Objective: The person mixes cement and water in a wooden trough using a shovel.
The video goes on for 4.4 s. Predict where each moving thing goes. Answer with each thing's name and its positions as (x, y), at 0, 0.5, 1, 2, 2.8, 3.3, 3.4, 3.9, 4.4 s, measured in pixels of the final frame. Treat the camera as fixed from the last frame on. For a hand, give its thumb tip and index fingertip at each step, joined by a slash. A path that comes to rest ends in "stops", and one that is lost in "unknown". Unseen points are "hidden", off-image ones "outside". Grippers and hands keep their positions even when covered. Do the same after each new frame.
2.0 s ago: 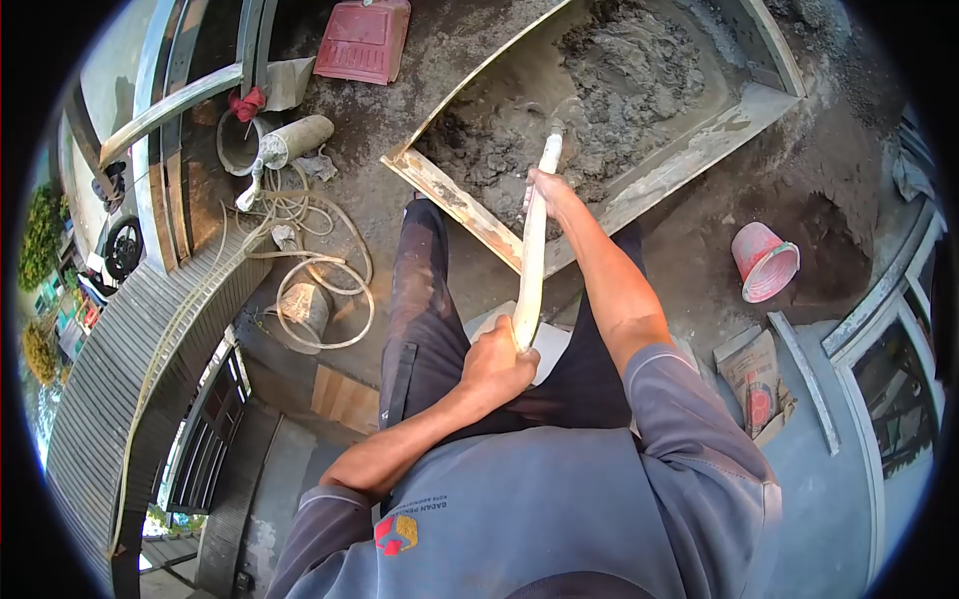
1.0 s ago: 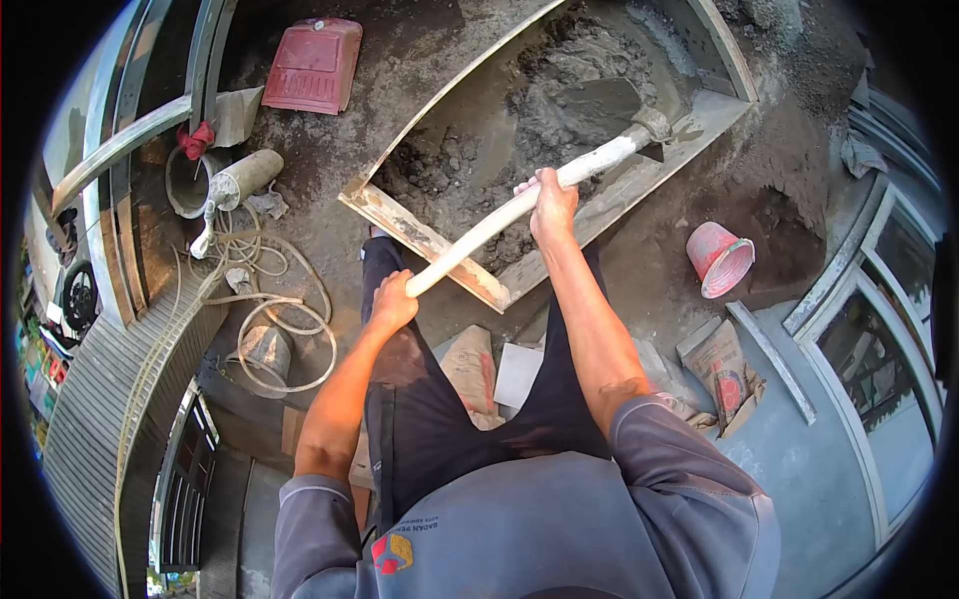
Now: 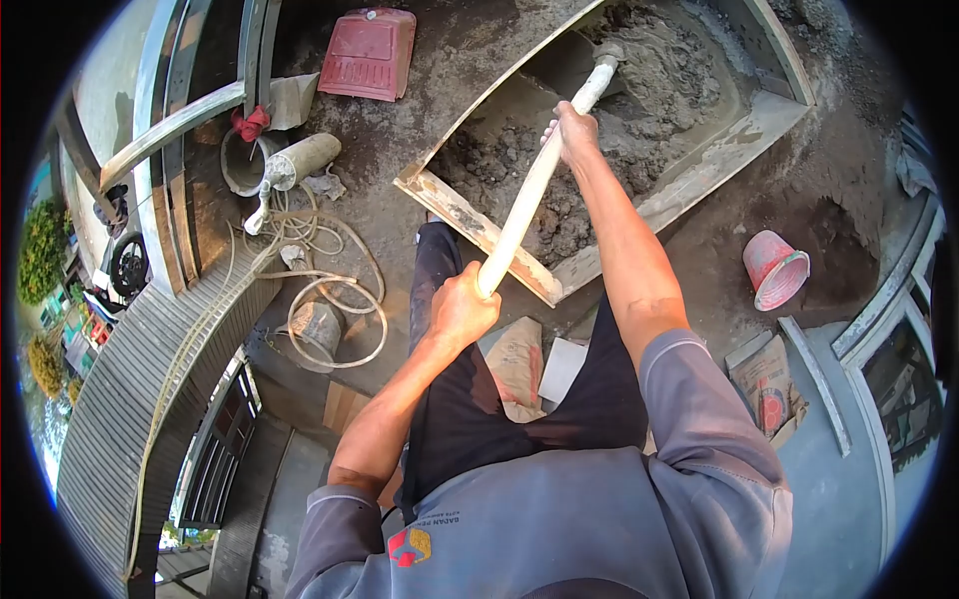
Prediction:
hoe-style shovel with pale wooden handle: (550, 153) (497, 207) (561, 237) (569, 208) (569, 248) (614, 262) (597, 239) (589, 214) (645, 155)
left hand: (488, 293)/(479, 284) (470, 345)/(460, 335) (590, 377)/(561, 364) (464, 350)/(457, 338) (556, 366)/(541, 355) (549, 432)/(538, 408) (486, 393)/(480, 372) (445, 354)/(431, 347) (583, 286)/(571, 277)
right hand: (557, 106)/(556, 115) (493, 161)/(495, 169) (533, 183)/(537, 186) (572, 173)/(572, 179) (557, 210)/(561, 214) (614, 199)/(614, 204) (604, 195)/(603, 197) (593, 182)/(593, 184) (648, 111)/(644, 117)

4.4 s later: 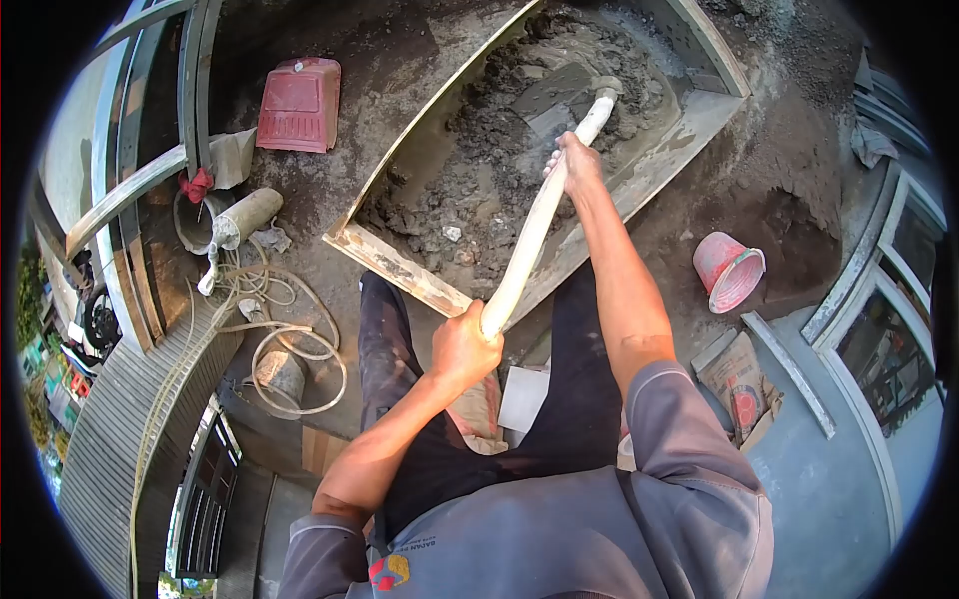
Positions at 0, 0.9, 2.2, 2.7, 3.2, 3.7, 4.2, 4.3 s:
hoe-style shovel with pale wooden handle: (553, 186) (507, 288) (464, 239) (618, 139) (605, 134) (684, 138) (568, 219) (518, 235)
left hand: (496, 330)/(483, 323) (493, 413)/(477, 401) (369, 403)/(358, 396) (521, 290)/(507, 272) (518, 250)/(508, 237) (599, 256)/(589, 239) (507, 347)/(495, 330) (399, 357)/(393, 346)
right hand: (560, 136)/(557, 143) (501, 241)/(503, 245) (469, 198)/(470, 206) (627, 93)/(622, 100) (619, 90)/(618, 98) (696, 92)/(693, 99) (570, 172)/(571, 177) (531, 199)/(529, 204)

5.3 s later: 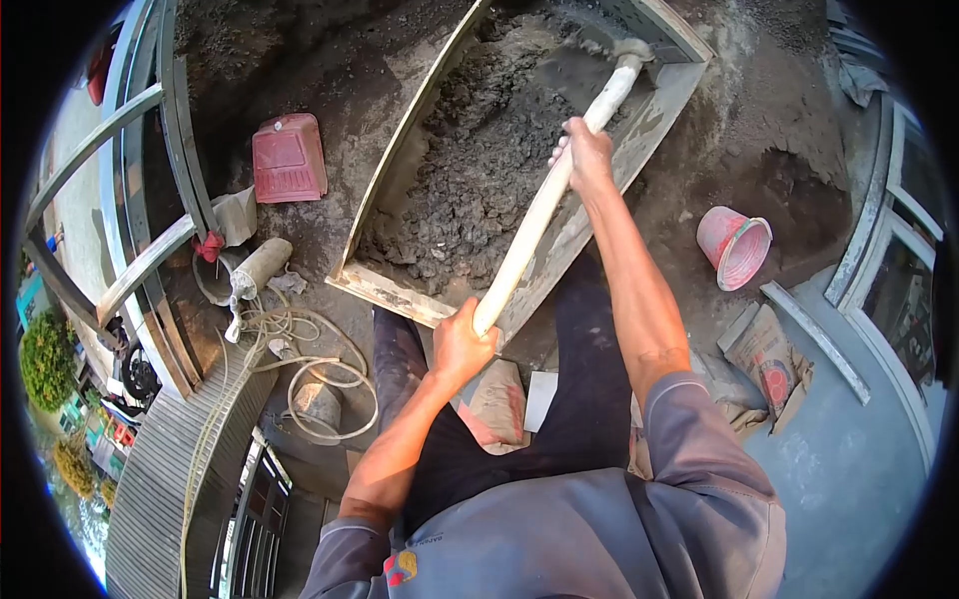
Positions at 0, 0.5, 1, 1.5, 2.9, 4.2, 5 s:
hoe-style shovel with pale wooden handle: (562, 172) (488, 194) (563, 100) (477, 220) (601, 186) (426, 334) (650, 143)
left hand: (492, 326)/(479, 316) (477, 340)/(461, 330) (509, 251)/(496, 237) (449, 385)/(436, 376) (581, 334)/(565, 323) (336, 443)/(331, 436) (602, 276)/(592, 264)
right hand: (568, 122)/(567, 130) (481, 142)/(485, 150) (569, 40)/(566, 47) (476, 168)/(478, 174) (594, 116)/(596, 125) (404, 326)/(403, 330) (649, 88)/(650, 95)

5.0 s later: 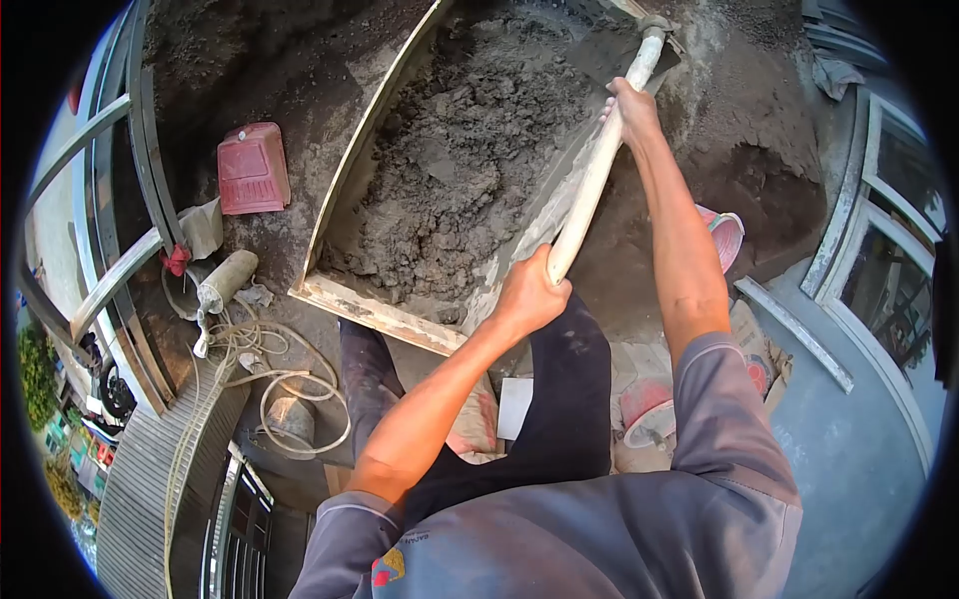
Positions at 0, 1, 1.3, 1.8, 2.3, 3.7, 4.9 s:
hoe-style shovel with pale wooden handle: (610, 138) (468, 296) (428, 356) (376, 352) (490, 233) (423, 387) (516, 160)
left hand: (562, 278)/(551, 266) (453, 421)/(436, 408) (353, 514)/(343, 501) (295, 442)/(289, 437) (450, 378)/(436, 364) (354, 538)/(347, 515) (457, 313)/(444, 299)
right hand: (610, 83)/(612, 90) (463, 244)/(465, 250) (442, 295)/(444, 298) (352, 334)/(359, 334) (491, 174)/(493, 181) (461, 288)/(466, 291) (524, 103)/(525, 109)

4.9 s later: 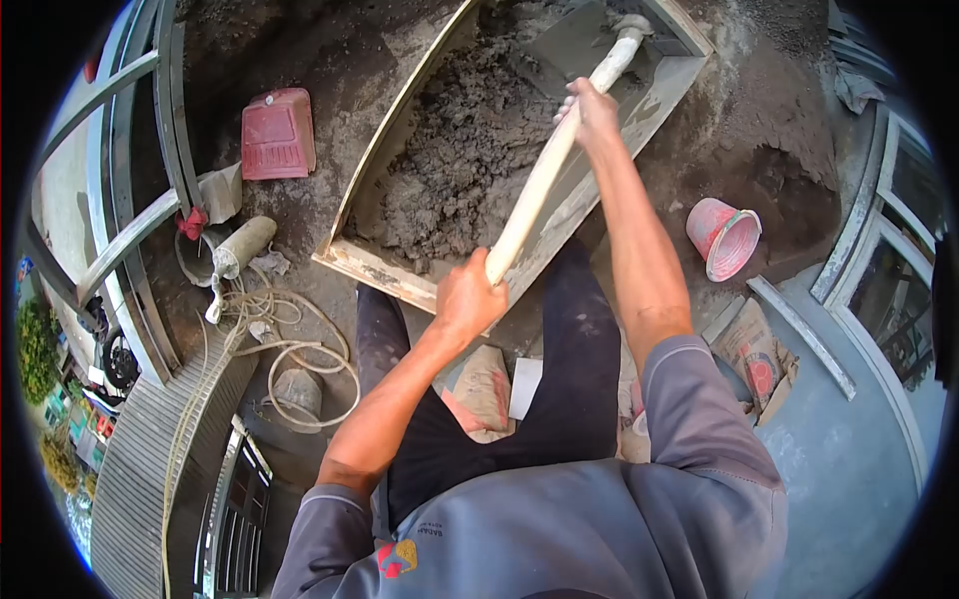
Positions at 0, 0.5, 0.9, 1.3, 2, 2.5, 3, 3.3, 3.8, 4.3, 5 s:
hoe-style shovel with pale wooden handle: (565, 135) (501, 231) (483, 276) (508, 325) (452, 262) (615, 169) (514, 275) (497, 290) (488, 342) (426, 318) (558, 171)
left hand: (498, 279)/(485, 264) (506, 371)/(490, 366) (508, 402)/(484, 394) (432, 491)/(426, 469) (365, 413)/(362, 403) (573, 312)/(564, 295) (512, 395)/(502, 381) (507, 406)/(490, 393) (410, 498)/(405, 477) (322, 424)/(317, 422) (501, 340)/(490, 323)
right hand: (572, 83)/(572, 89) (488, 181)/(490, 187) (464, 229)/(470, 233) (529, 238)/(533, 246) (438, 240)/(440, 244) (613, 113)/(614, 119) (503, 232)/(506, 237) (482, 250)/(485, 255) (515, 252)/(520, 260) (401, 296)/(404, 299) (560, 101)/(565, 108)

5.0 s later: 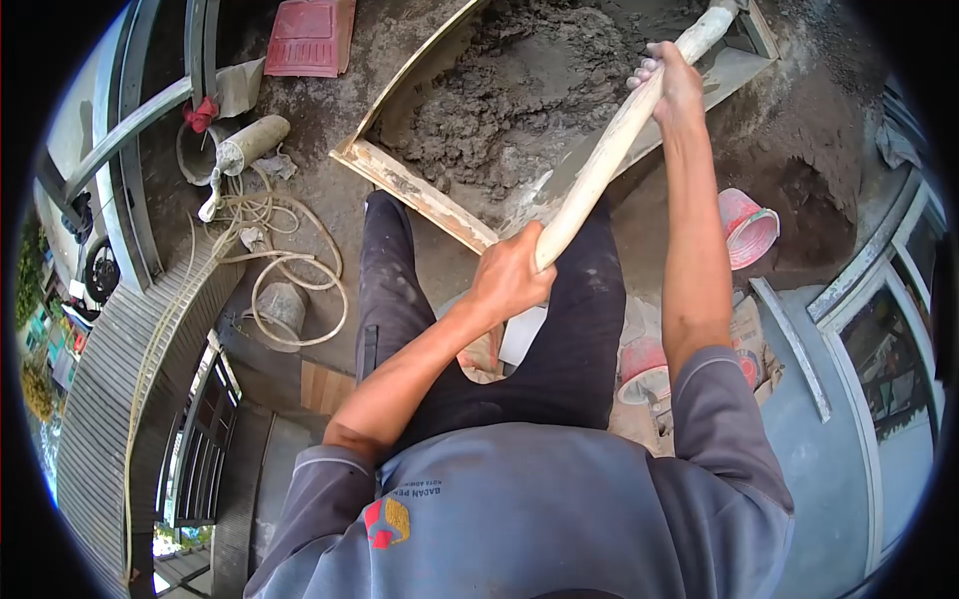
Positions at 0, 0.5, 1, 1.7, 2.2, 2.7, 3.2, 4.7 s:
hoe-style shovel with pale wooden handle: (641, 108) (488, 199) (542, 241) (418, 221) (534, 123) (459, 117) (449, 171) (552, 132)
left hand: (545, 263)/(535, 243) (494, 331)/(478, 321) (451, 411)/(446, 384) (286, 357)/(283, 350) (420, 272)/(412, 258) (417, 247)/(406, 240) (469, 296)/(445, 290) (500, 289)/(487, 275)
right hand: (651, 48)/(653, 55) (474, 155)/(476, 161) (562, 175)/(562, 183) (407, 198)/(407, 204) (548, 82)/(550, 88) (465, 69)/(470, 73) (434, 134)/(438, 138) (558, 68)/(562, 74)

